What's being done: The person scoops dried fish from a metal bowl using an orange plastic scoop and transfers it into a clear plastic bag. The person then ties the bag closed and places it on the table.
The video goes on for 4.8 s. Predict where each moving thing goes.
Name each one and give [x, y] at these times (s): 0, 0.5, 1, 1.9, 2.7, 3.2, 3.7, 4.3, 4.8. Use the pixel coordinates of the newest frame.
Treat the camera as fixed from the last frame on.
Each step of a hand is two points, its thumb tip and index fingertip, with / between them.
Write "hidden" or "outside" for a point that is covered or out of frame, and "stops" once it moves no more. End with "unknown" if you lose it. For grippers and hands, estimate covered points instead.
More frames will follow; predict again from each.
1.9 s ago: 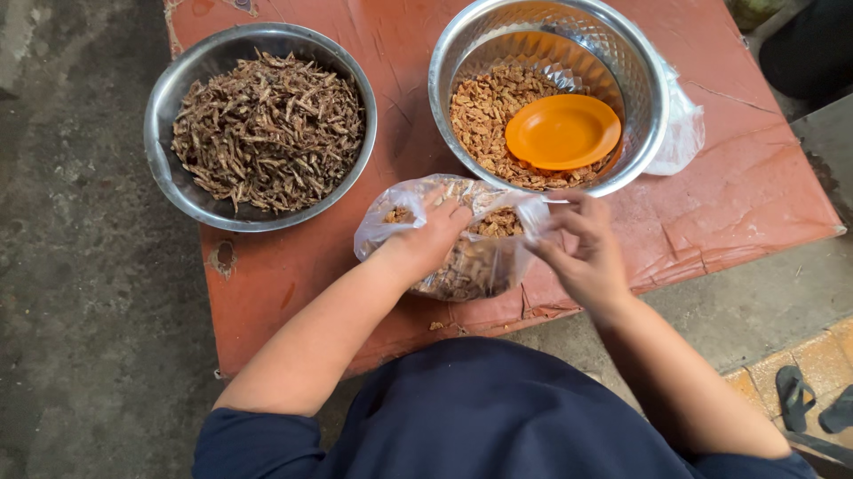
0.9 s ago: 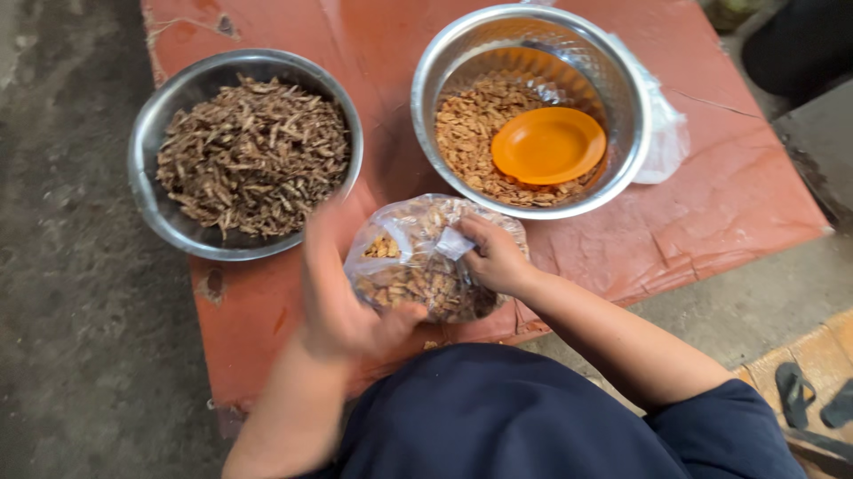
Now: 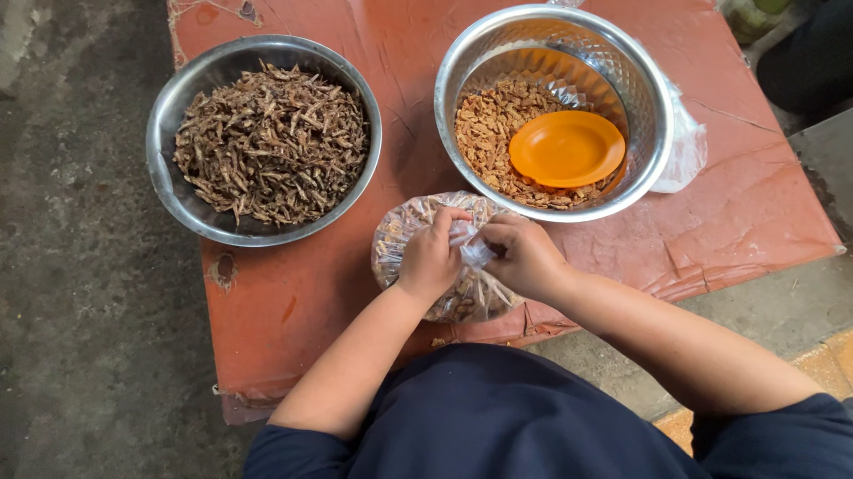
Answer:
left hand: [460, 237]/[463, 217] [464, 241]/[458, 225] [445, 219]/[451, 199] [469, 261]/[452, 256] [421, 271]/[418, 256] [412, 276]/[428, 266] [448, 262]/[449, 265] [448, 261]/[453, 248] [447, 247]/[443, 239]
right hand: [475, 264]/[477, 249] [468, 241]/[469, 229] [470, 242]/[461, 234] [465, 257]/[455, 263] [489, 261]/[485, 255] [512, 256]/[485, 259] [495, 256]/[499, 257] [459, 256]/[452, 251] [461, 262]/[460, 255]

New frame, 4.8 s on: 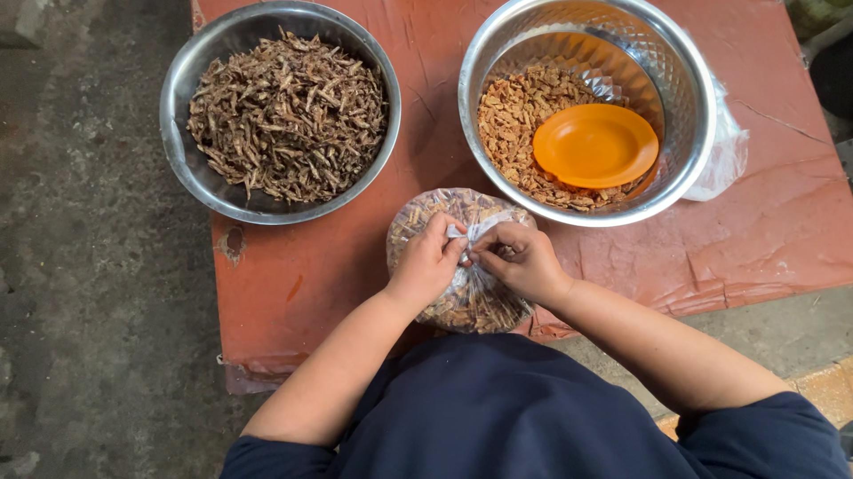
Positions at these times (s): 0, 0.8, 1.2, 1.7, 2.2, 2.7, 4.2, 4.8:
clear plastic bag filled with dried food: [461, 261] [463, 259] [460, 258] [459, 258] [458, 259] [458, 256] [437, 214] [441, 241]
left hand: [465, 240]/[461, 231] [469, 258]/[461, 231] [464, 256]/[456, 246] [465, 262]/[462, 253] [469, 257]/[457, 261] [445, 269]/[438, 266] [361, 232]/[375, 226] [366, 235]/[395, 231]
right hand: [478, 257]/[478, 250] [480, 251]/[478, 244] [478, 259]/[477, 250] [478, 248]/[475, 251] [476, 247]/[474, 251] [503, 235]/[511, 222] [545, 237]/[529, 229] [517, 243]/[507, 216]

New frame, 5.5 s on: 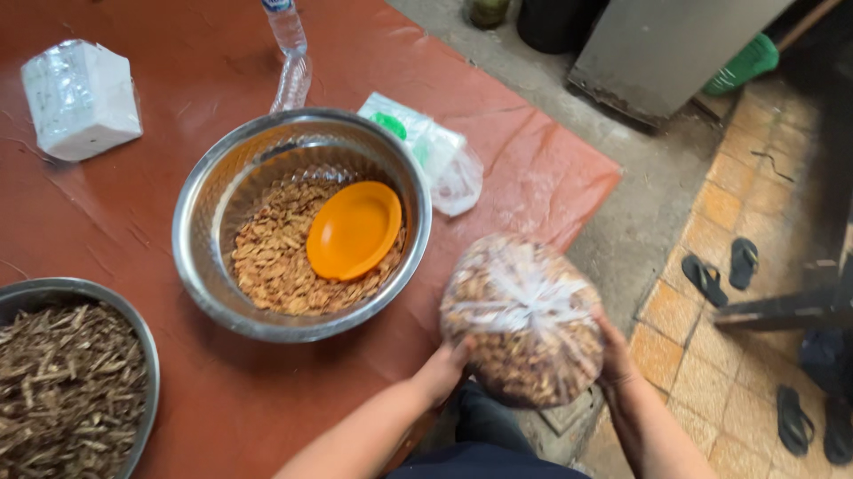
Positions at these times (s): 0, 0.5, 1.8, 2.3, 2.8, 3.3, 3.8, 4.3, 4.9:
clear plastic bag filled with dried food: [524, 321] [580, 169] [525, 147] stops
large patterned steel bowl: [303, 224] [303, 224] [316, 228] [319, 242] [331, 253] [303, 255] [288, 253] [281, 269] [281, 269]
orange plastic scoop plate: [355, 230] [355, 230] [355, 230] [355, 251] [263, 221] [311, 235] [310, 247] stops
crumpled empty clear plastic bag: [456, 182] [456, 182] [456, 182] [456, 182] [456, 182] [456, 182] [440, 183] [451, 243] [476, 198]
large green-printed pack of plastic bags: [433, 153] [433, 153] [433, 153] [433, 153] [433, 153] [433, 153] [433, 153] [433, 153] [384, 149]
left hand: [469, 341]/[476, 326] [551, 171]/[522, 173] [360, 316]/[358, 312] [292, 337]/[296, 332] [345, 382]/[338, 371] [335, 361]/[335, 353] [330, 341]/[330, 333] [421, 354]/[408, 341] [448, 318]/[436, 301]
right hand: [594, 307]/[559, 297] [637, 144]/[608, 145] [431, 192]/[428, 181] [365, 221]/[358, 188] [285, 202]/[255, 197] [343, 222]/[328, 198] [424, 212]/[428, 179] [404, 206]/[408, 197] [402, 143]/[408, 143]

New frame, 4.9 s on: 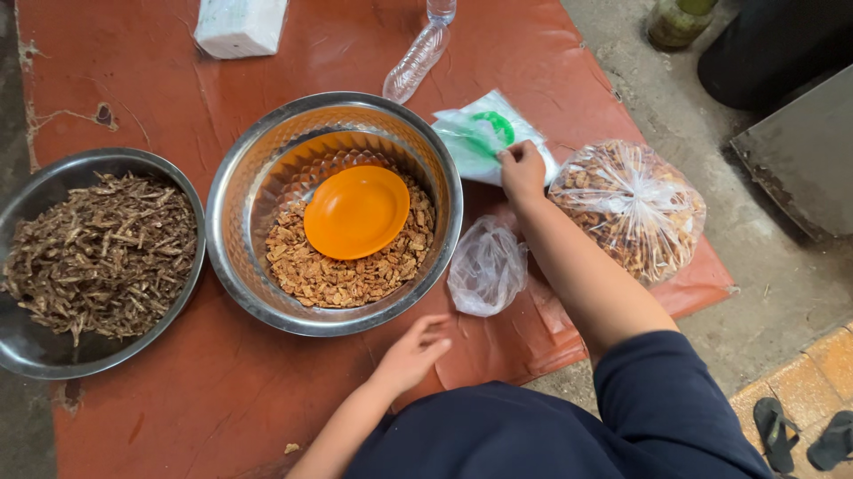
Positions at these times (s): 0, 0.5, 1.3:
large green-printed pack of plastic bags: [482, 149] [497, 191] [500, 202]
left hand: [447, 344]/[447, 320] [500, 245]/[490, 227] [482, 234]/[480, 237]
right hand: [502, 153]/[509, 154] [527, 218]/[530, 218] [521, 244]/[524, 243]

